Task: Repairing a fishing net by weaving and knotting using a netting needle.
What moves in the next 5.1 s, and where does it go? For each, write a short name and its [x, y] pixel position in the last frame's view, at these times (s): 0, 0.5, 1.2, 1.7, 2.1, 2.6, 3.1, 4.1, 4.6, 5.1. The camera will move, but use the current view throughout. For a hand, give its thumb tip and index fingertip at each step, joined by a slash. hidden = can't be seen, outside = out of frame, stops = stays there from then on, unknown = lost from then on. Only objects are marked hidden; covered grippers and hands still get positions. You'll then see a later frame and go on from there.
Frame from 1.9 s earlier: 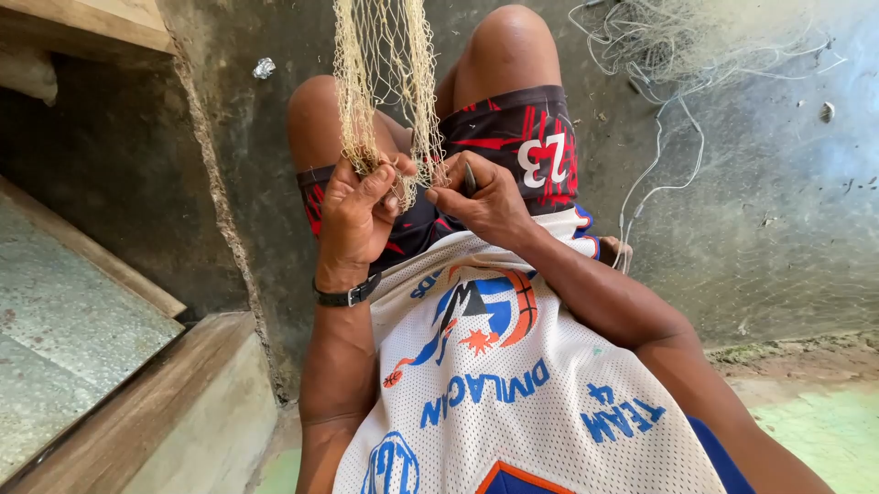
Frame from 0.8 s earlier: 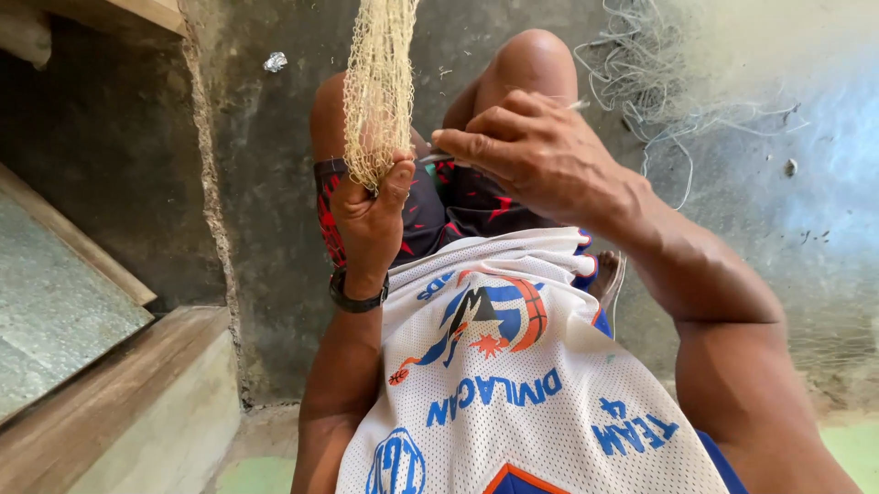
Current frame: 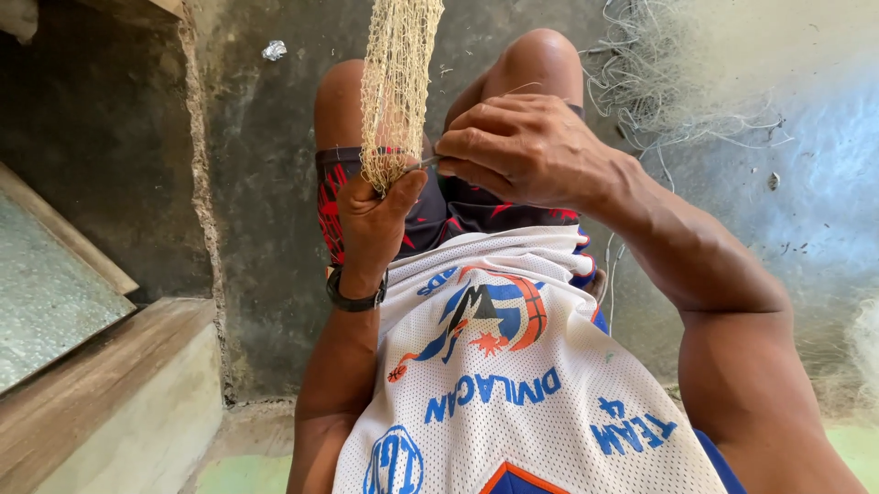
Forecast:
beige fishing net: [397, 88] [398, 88] [398, 95] [395, 89] [413, 86] [405, 91] [388, 87] [341, 111] [358, 120] [357, 110]
grey netting needle: [433, 161] [422, 180] [479, 167] [502, 166] [494, 156] [525, 183] [474, 162] [535, 194] [516, 210] [512, 214]
left hand: [422, 176]/[420, 180] [408, 184]/[411, 174] [409, 185]/[413, 180] [405, 179]/[402, 175] [447, 202]/[431, 154] [425, 183]/[424, 153] [422, 154]/[404, 160] [361, 134]/[338, 138] [359, 134]/[362, 135] [387, 116]/[375, 125]
right hand: [438, 170]/[441, 148] [394, 232]/[392, 240] [475, 148]/[465, 129] [540, 122]/[515, 99] [550, 100]/[534, 89] [576, 102]/[552, 103] [515, 118]/[495, 124] [538, 215]/[531, 195] [525, 234]/[521, 225] [527, 247]/[514, 204]

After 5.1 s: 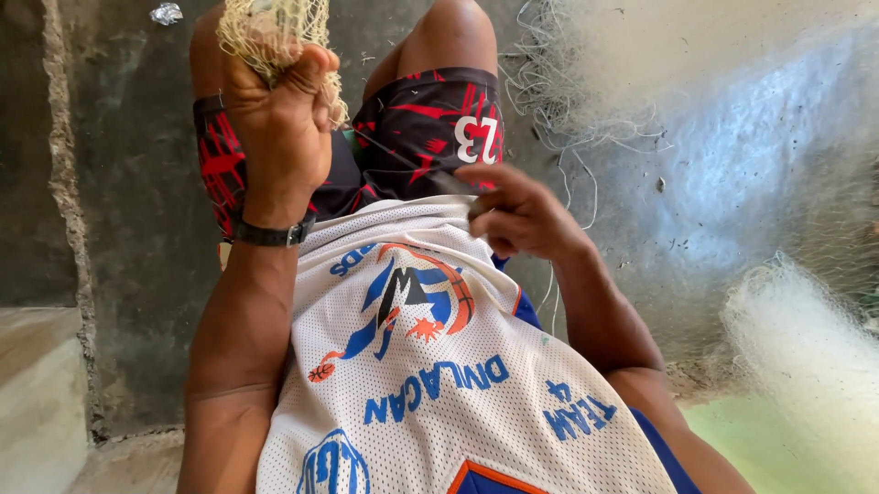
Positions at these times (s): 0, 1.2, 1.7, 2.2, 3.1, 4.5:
beige fishing net: [277, 34] [258, 28] [238, 46] [323, 61] [338, 53] [287, 50]
grey netting needle: [456, 188] [467, 162] [460, 205] [469, 174] [475, 159] [488, 157]
left hand: [316, 48]/[300, 59] [266, 44]/[243, 49] [256, 33]/[226, 50] [355, 144]/[334, 115] [373, 162]/[312, 154] [252, 32]/[265, 59]
right hand: [471, 225]/[457, 177] [474, 178]/[456, 176] [475, 218]/[467, 215] [481, 189]/[474, 189] [481, 180]/[477, 168] [494, 158]/[490, 158]

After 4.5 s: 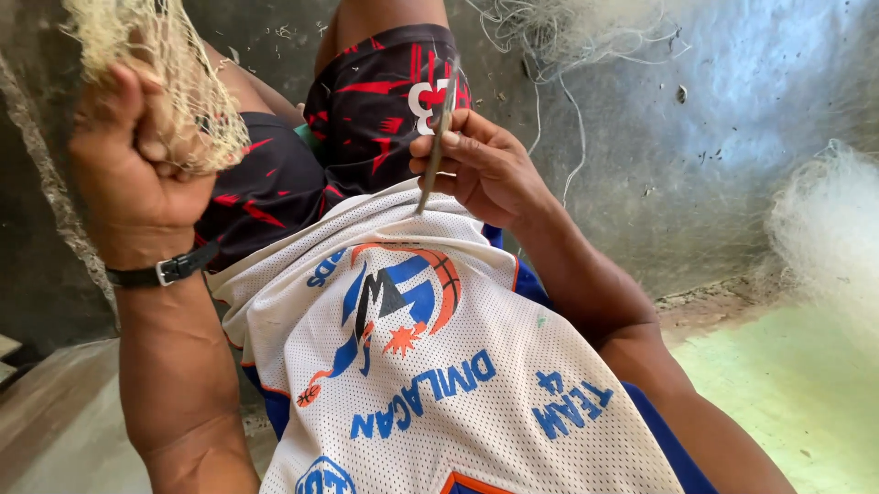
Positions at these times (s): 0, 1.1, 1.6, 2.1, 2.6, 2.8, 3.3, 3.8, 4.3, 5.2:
beige fishing net: [172, 75] [295, 40] [259, 4] [267, 10] outside [228, 3] outside outside [232, 11] outside
grey netting needle: [439, 137] [353, 42] [362, 38] [368, 71] [269, 13] outside outside [210, 9] [384, 56] hidden
left hand: [119, 69]/[153, 92] [333, 99]/[313, 115] [306, 101]/[253, 131] [305, 127]/[287, 132] [261, 93]/[284, 111] [232, 82]/[264, 92] [260, 99]/[285, 96] [306, 114]/[277, 132] [234, 97]/[253, 90] [114, 80]/[134, 92]
right hand: [445, 138]/[443, 137] outside/[434, 5] [455, 64]/[430, 75] [457, 49]/[453, 43] [447, 181]/[427, 186] [453, 186]/[433, 193] [435, 89]/[438, 71] [225, 53]/[241, 31] [384, 39]/[372, 50] [693, 90]/[690, 70]

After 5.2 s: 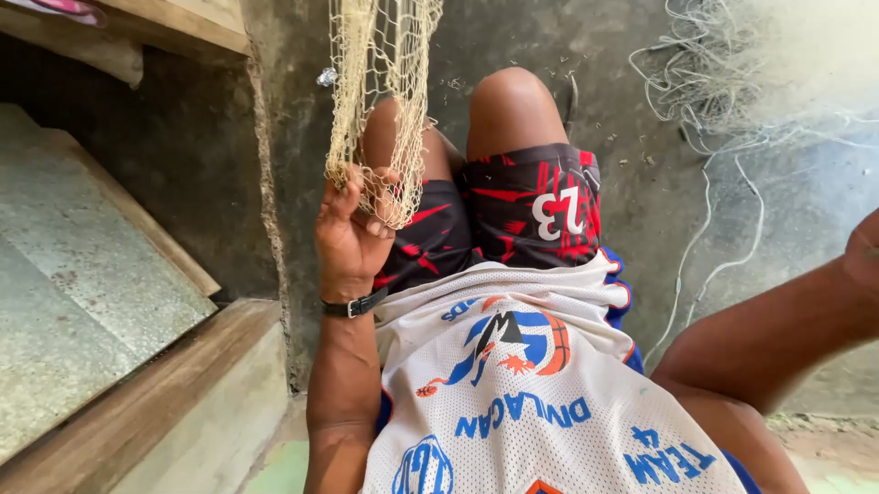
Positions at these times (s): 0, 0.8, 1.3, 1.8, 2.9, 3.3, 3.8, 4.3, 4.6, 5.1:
beige fishing net: [380, 103] [388, 129] [376, 156] [464, 110] [481, 111] [477, 75] [471, 76] [480, 69] [468, 62] [466, 58]
grey netting needle: hidden [487, 185] [440, 114] [648, 160] [623, 182] [615, 151] [606, 154] stops
left hand: [348, 181]/[356, 186] [345, 219]/[351, 217] [333, 247]/[336, 247] [340, 189]/[351, 182] [429, 133]/[435, 127] [480, 121]/[488, 114] [452, 123]/[460, 106] [446, 61]/[465, 42] [489, 97]/[497, 70] [507, 99]/[510, 78]
right hand: [851, 260]/[850, 241] [486, 175]/[473, 183] [439, 91]/[428, 102] [651, 156]/[636, 160] [628, 166]/[610, 171] [616, 164]/[609, 163] [606, 166]/[604, 151] stops

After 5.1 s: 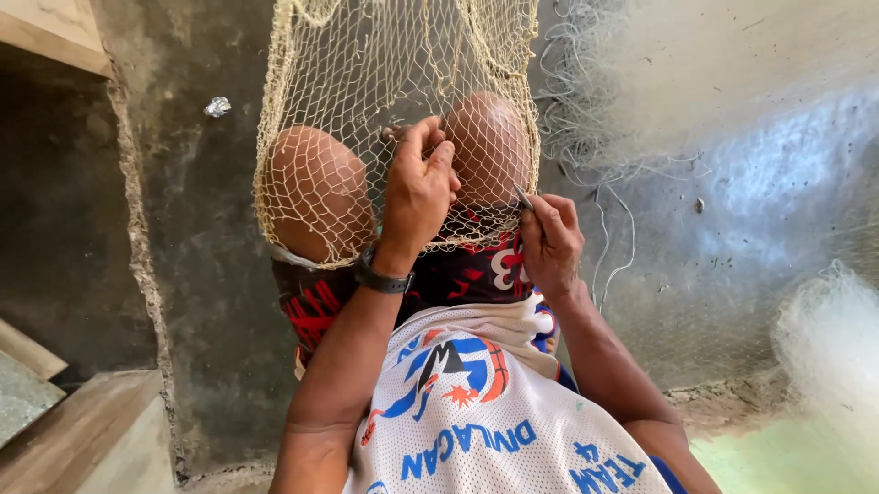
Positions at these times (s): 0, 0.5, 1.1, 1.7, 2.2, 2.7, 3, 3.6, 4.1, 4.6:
beige fishing net: [396, 107] [390, 116] [376, 135] [372, 140] [369, 128] [371, 139] [376, 139] [380, 135] [397, 127] [332, 123]
grey netting needle: [525, 200] [523, 198] [473, 125] [469, 132] [394, 174] [429, 332] [407, 336] [374, 360] outside hidden
left hand: [440, 147]/[440, 128] [445, 149]/[454, 141] [449, 159]/[453, 147] [450, 161]/[454, 149] [438, 165]/[450, 159] [441, 176]/[442, 162] [449, 191]/[451, 179] [441, 201]/[435, 189] [421, 209]/[420, 205] [388, 184]/[390, 180]
right hand: [527, 212]/[525, 198] [528, 210]/[525, 196] [502, 125]/[486, 111] [501, 131]/[477, 120] [414, 167]/[395, 165] [424, 304]/[411, 300] [414, 320]/[398, 321] [398, 343]/[367, 342] [362, 461]/[317, 450] outside

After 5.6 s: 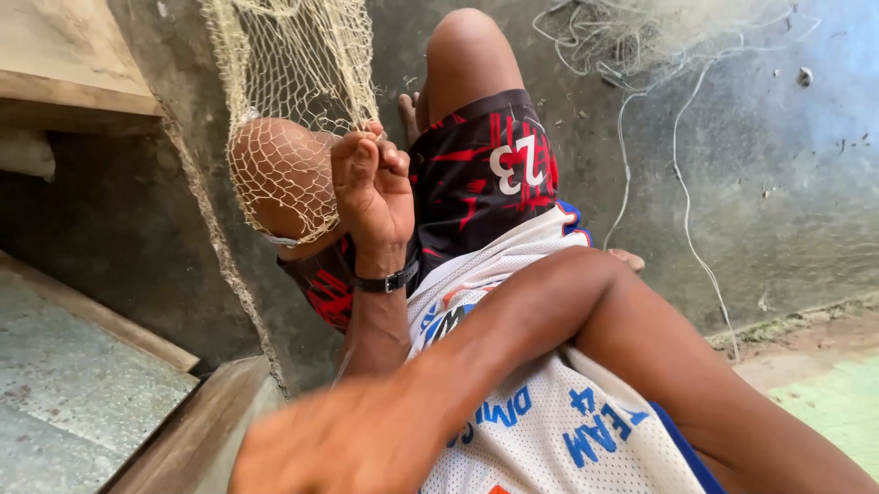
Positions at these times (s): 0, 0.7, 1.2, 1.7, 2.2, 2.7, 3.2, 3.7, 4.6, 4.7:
beige fishing net: [295, 99] [278, 109] [271, 114] [258, 97] [256, 122] [265, 124] [262, 151] [265, 147] [271, 162] [275, 156]
grey netting needle: hidden [378, 149] [370, 148] [331, 142] [426, 163] [418, 143] [430, 283] [530, 287] [441, 267] [431, 282]
left hand: [368, 145]/[365, 141] [355, 174]/[353, 168] [354, 176]/[349, 173] [359, 169]/[359, 165] [369, 177]/[360, 170] [377, 171]/[373, 163] [382, 204]/[378, 197] [370, 228]/[373, 221] [373, 233]/[373, 231] [384, 229]/[381, 229]

